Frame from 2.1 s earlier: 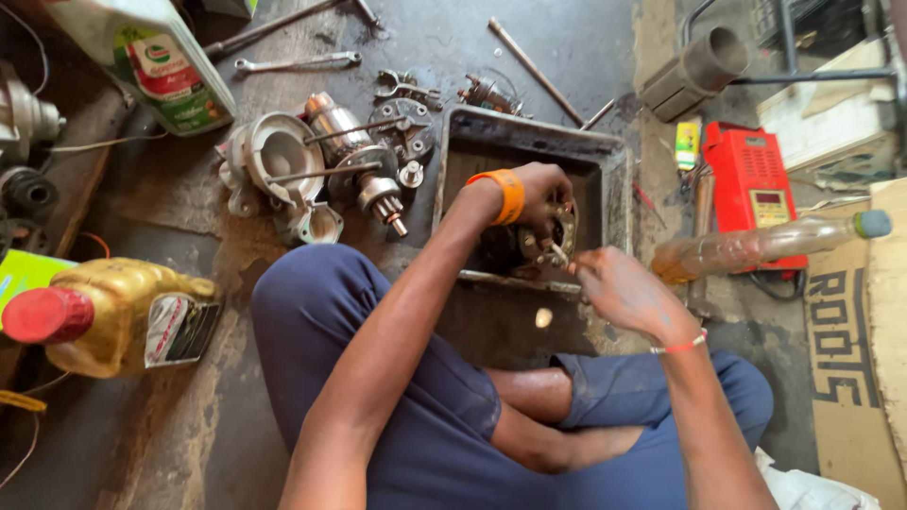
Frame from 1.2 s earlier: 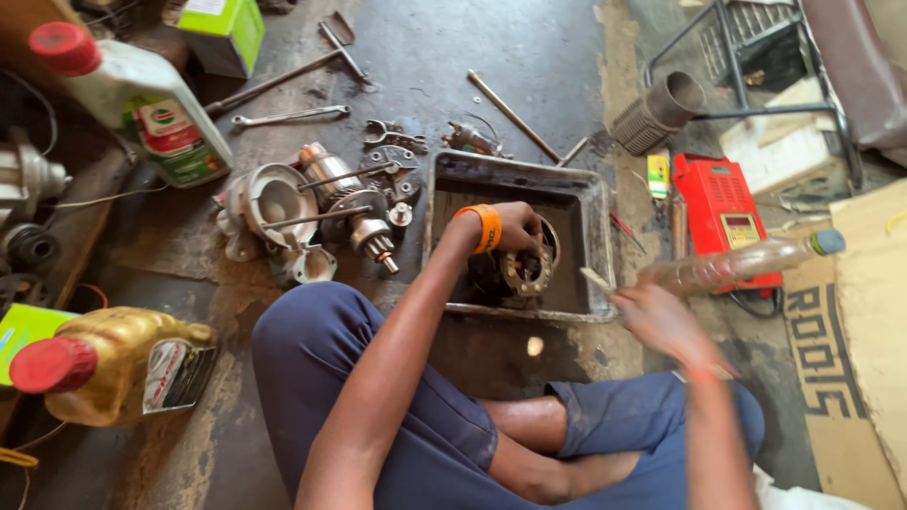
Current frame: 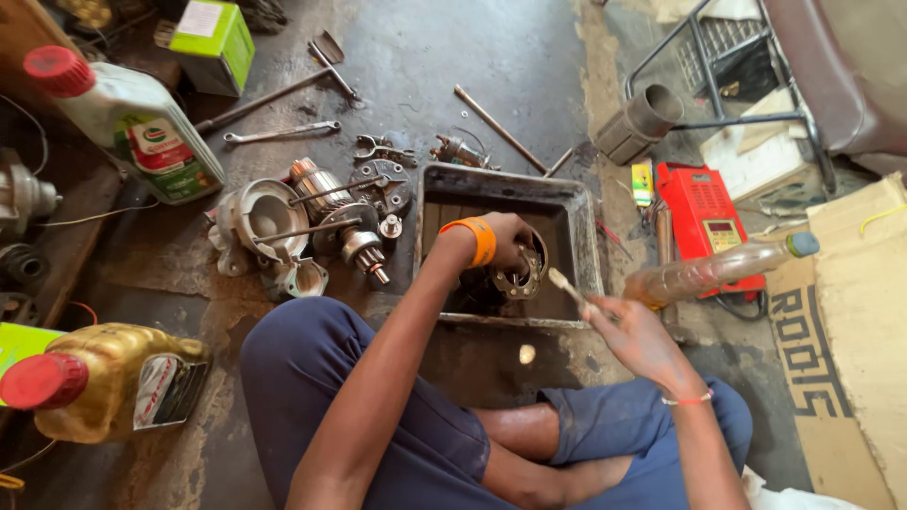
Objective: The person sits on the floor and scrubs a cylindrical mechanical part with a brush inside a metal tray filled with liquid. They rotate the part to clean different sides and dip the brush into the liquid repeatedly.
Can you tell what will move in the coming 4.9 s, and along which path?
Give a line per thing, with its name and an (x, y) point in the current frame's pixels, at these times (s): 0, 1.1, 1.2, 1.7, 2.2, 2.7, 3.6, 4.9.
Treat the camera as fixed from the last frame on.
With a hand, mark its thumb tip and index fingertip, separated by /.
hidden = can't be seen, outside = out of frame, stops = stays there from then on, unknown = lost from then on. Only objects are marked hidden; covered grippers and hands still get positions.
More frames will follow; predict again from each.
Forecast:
black cylindrical motor housing: (513, 272) (519, 263) (518, 261) (511, 259) (516, 260) (520, 254) (520, 267) (509, 259)
dirty white toothbrush: (572, 292) (539, 287) (534, 290) (531, 279) (534, 275) (540, 271) (578, 310) (572, 302)
left hand: (520, 271)/(527, 248) (514, 294)/(515, 252) (519, 293)/(525, 254) (512, 302)/(527, 261) (510, 299)/(520, 255) (512, 296)/(519, 251) (529, 300)/(543, 246) (513, 294)/(478, 201)
right hand: (584, 315)/(582, 306) (542, 316)/(543, 312) (541, 317)/(543, 317) (547, 302)/(549, 305) (554, 304)/(557, 305) (554, 310)/(561, 307) (588, 327)/(578, 300) (589, 315)/(587, 306)

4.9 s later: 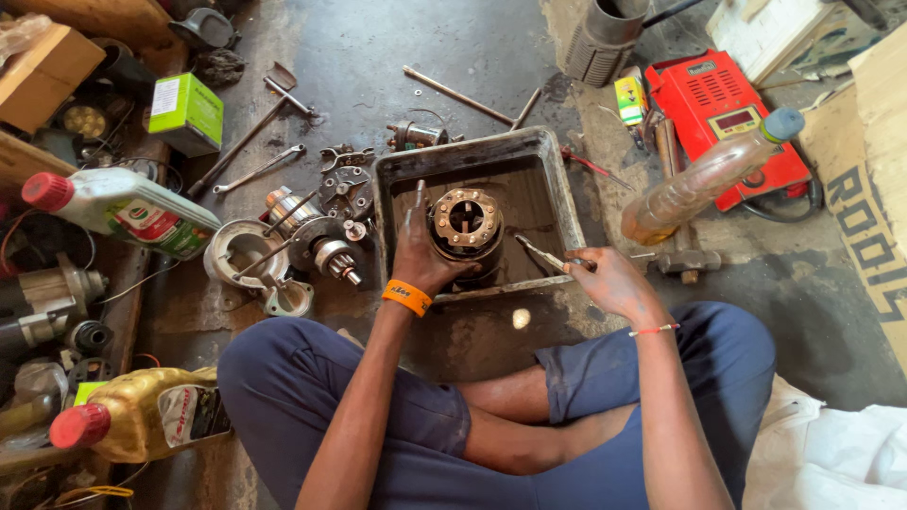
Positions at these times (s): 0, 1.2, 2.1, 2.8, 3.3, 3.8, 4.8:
black cylindrical motor housing: (466, 232) (485, 239) (492, 231) (481, 236) (478, 238) (478, 243) (471, 242)
dirty white toothbrush: (550, 258) (541, 224) (432, 225) (443, 211) (439, 203) (445, 218) (430, 218)
left hand: (479, 266)/(419, 184) (439, 203)/(442, 194) (448, 206)/(447, 194) (452, 207)/(442, 199) (446, 209)/(442, 199) (444, 208)/(435, 197) (434, 211)/(428, 192)
right hand: (566, 268)/(570, 257) (562, 243)/(561, 245) (454, 248)/(448, 233) (469, 232)/(470, 224) (462, 225)/(455, 211) (463, 228)/(473, 224) (451, 226)/(459, 224)

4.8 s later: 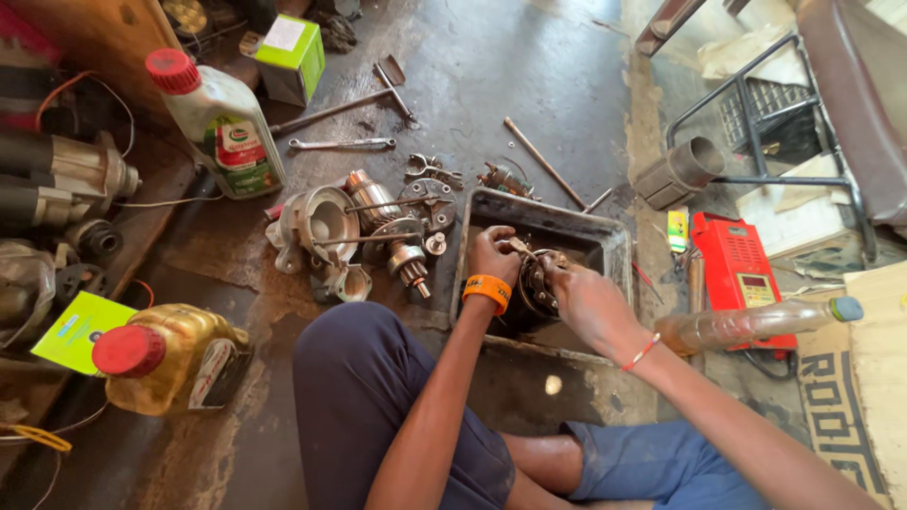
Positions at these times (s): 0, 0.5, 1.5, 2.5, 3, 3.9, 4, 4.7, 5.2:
dirty white toothbrush: (533, 256) (561, 245) (542, 254) (526, 244) (530, 253) (600, 328) (615, 334) (604, 332) (605, 294)
left hand: (512, 249)/(511, 230) (520, 248)/(512, 234) (522, 249)/(520, 245) (510, 243)/(514, 238) (511, 241)/(512, 235) (524, 255)/(535, 253) (527, 275)/(536, 268) (518, 283)/(520, 266) (515, 254)/(513, 253)
right hand: (556, 272)/(555, 273) (572, 260)/(566, 245) (564, 281)/(563, 282) (542, 295)/(536, 256) (548, 296)/(539, 264) (612, 348)/(591, 321) (621, 349)/(602, 326) (612, 344)/(596, 327) (614, 317)/(614, 309)

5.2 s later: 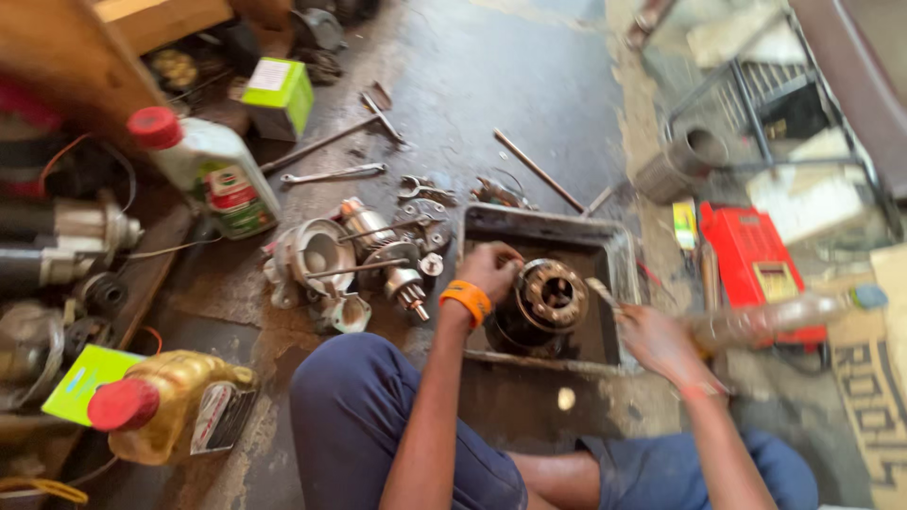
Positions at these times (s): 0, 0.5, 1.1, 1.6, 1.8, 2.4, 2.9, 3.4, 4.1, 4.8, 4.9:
dirty white toothbrush: (609, 299) (517, 268) (526, 268) (527, 268) (526, 267) (540, 280) (525, 269) (521, 264) (530, 265) (531, 269) (534, 272)
right hand: (620, 322)/(621, 313) (546, 296)/(538, 293) (556, 295)/(552, 289) (553, 292)/(543, 279) (553, 292)/(546, 281) (554, 297)/(547, 291) (548, 290)/(538, 278) (545, 288)/(541, 283) (549, 293)/(547, 291) (556, 298)/(544, 276) (554, 301)/(545, 283)

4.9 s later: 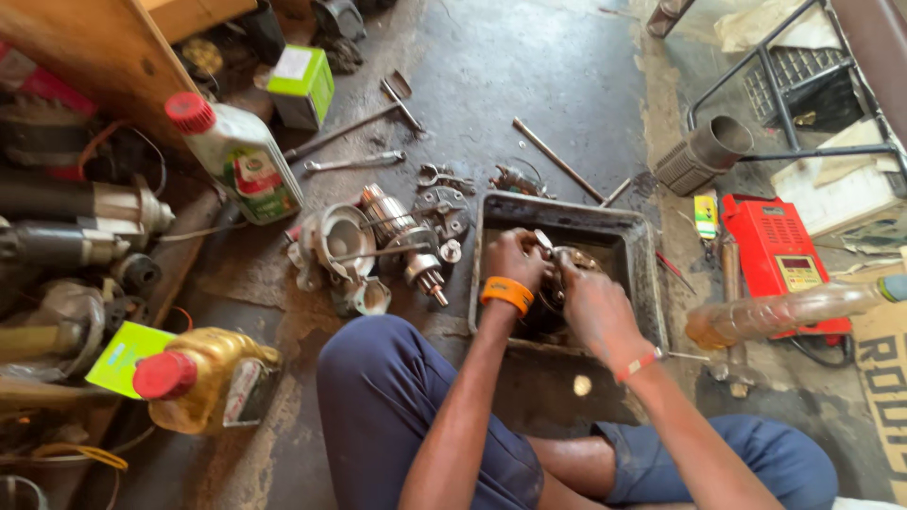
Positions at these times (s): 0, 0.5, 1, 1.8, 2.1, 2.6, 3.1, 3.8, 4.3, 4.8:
dirty white toothbrush: (553, 252) (557, 261) (649, 277) (630, 294) (621, 299) (616, 251) (545, 250) (540, 244) stops
left hand: (535, 242)/(534, 234) (535, 242)/(535, 238) (527, 237)/(518, 236) (513, 234)/(518, 233) (522, 258)/(531, 244) (536, 246)/(534, 244) (542, 242)/(531, 238) (535, 241)/(530, 240) (538, 247)/(531, 244) (531, 242)/(526, 240)
right hand: (573, 281)/(564, 263) (575, 286)/(570, 278) (652, 300)/(647, 279) (636, 313)/(628, 295) (626, 315)/(620, 302) (633, 275)/(627, 252) (569, 266)/(549, 247) (570, 279)/(564, 276) (561, 271)/(555, 272) (559, 278)/(549, 272)

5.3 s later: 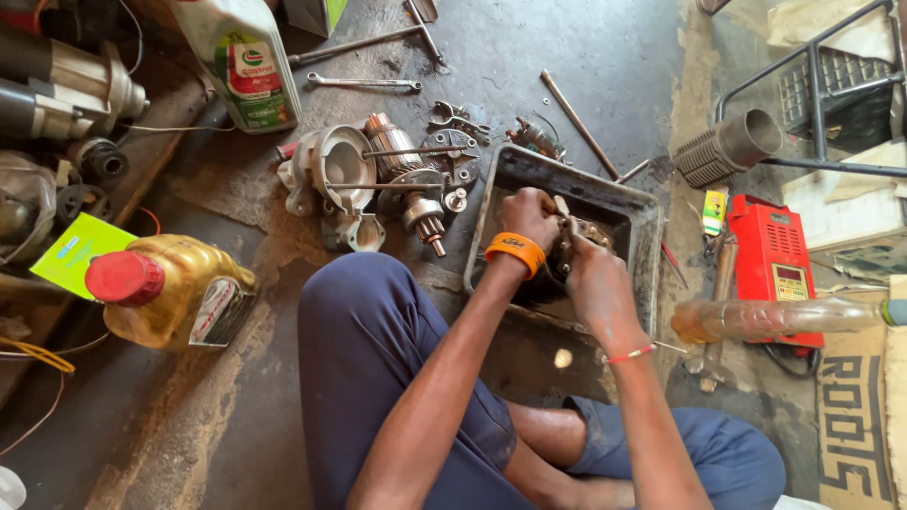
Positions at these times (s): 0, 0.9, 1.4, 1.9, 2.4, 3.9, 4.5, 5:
dirty white toothbrush: (568, 220) (572, 236) (569, 237) (569, 236) (570, 235) (642, 299) (638, 295) (609, 303)
left hand: (554, 216)/(552, 209) (554, 218)/(552, 213) (555, 215)/(552, 213) (553, 215)/(552, 211) (558, 215)/(553, 213) (542, 214)/(546, 204) (541, 208)/(533, 202) (539, 207)/(537, 196)
right hand: (583, 260)/(574, 252) (586, 264)/(574, 249) (583, 266)/(573, 261) (578, 265)/(569, 247) (578, 266)/(570, 257) (642, 317)/(639, 291) (638, 316)/(633, 294) (615, 308)/(614, 313)

